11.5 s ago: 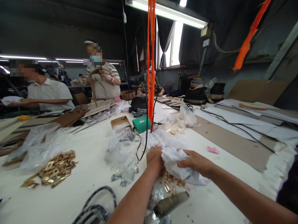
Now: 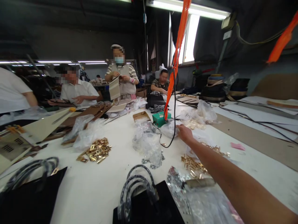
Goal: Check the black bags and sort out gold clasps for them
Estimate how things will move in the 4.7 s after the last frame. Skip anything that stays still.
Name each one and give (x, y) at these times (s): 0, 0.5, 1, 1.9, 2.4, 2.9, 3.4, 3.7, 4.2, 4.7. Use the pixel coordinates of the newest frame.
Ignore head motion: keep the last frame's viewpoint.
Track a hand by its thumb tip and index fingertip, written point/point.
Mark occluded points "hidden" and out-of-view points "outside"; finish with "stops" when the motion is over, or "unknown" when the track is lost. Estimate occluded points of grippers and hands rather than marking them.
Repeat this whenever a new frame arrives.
crumpled white wrapping paper: (171, 130) (176, 137) stops
clear plastic bag: (210, 205) hidden hidden (214, 212) outside outside outside hidden hidden outside
stack of white paper-wrapped clasps: (210, 208) hidden hidden (216, 215) outside outside hidden hidden hidden hidden
right hand: (181, 132)/(176, 127) (181, 144)/(178, 132) unknown

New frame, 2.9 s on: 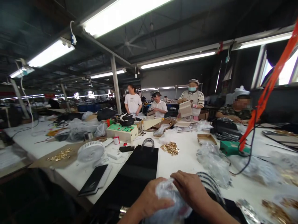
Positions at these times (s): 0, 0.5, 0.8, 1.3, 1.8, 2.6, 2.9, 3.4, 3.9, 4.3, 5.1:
clear plastic bag: (169, 201) (168, 199) (167, 196) (169, 202) (176, 198) (174, 203) (174, 203) (181, 202) (180, 202) (180, 199) (176, 199)
stack of white paper-wrapped clasps: (169, 204) (168, 203) (168, 202) (169, 210) (177, 204) (176, 208) (175, 207) (183, 209) (181, 208) (182, 207) (177, 205)
left hand: (173, 200)/(172, 188) (156, 186)/(160, 183) (162, 174)/(160, 182) (165, 168)/(164, 178) (166, 175)/(162, 191) (150, 171)/(153, 185) (154, 171)/(157, 180) (171, 196)/(164, 175) (173, 190)/(169, 182) (170, 184)/(166, 188) (166, 179)/(166, 184)
right hand: (176, 180)/(172, 180) (174, 183)/(171, 184) (171, 175)/(167, 174) (170, 174)/(169, 173) (179, 157)/(177, 156) (190, 164)/(192, 167) (183, 190)/(185, 192) (183, 172)/(186, 178) (174, 177)/(179, 184) (186, 167)/(186, 157) (177, 177)/(179, 176)

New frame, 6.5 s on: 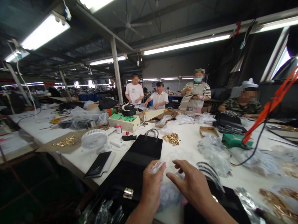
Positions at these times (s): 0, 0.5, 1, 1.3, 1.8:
clear plastic bag: (169, 184) (176, 200) (176, 204) (179, 208) (192, 197)
stack of white paper-wrapped clasps: (169, 193) (176, 215) (176, 213) (180, 216) (192, 205)
left hand: (166, 163)/(164, 166) (171, 186)/(163, 188) (178, 174)/(176, 176) (179, 180)/(177, 192) (179, 193)/(168, 198)
right hand: (170, 172)/(173, 164) (182, 177)/(186, 178) (178, 179)/(175, 178) (188, 178)/(185, 179) (206, 175)/(204, 178)

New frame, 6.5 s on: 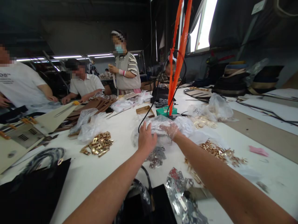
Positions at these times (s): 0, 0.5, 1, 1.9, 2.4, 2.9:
clear plastic bag: (159, 129) (154, 128) (147, 129) (145, 133) stops
stack of white paper-wrapped clasps: (161, 128) (167, 131) (173, 149) (173, 157) stops
left hand: (156, 133)/(150, 124) (149, 136)/(152, 128) (158, 139)/(154, 124) (165, 159)/(162, 158) stops

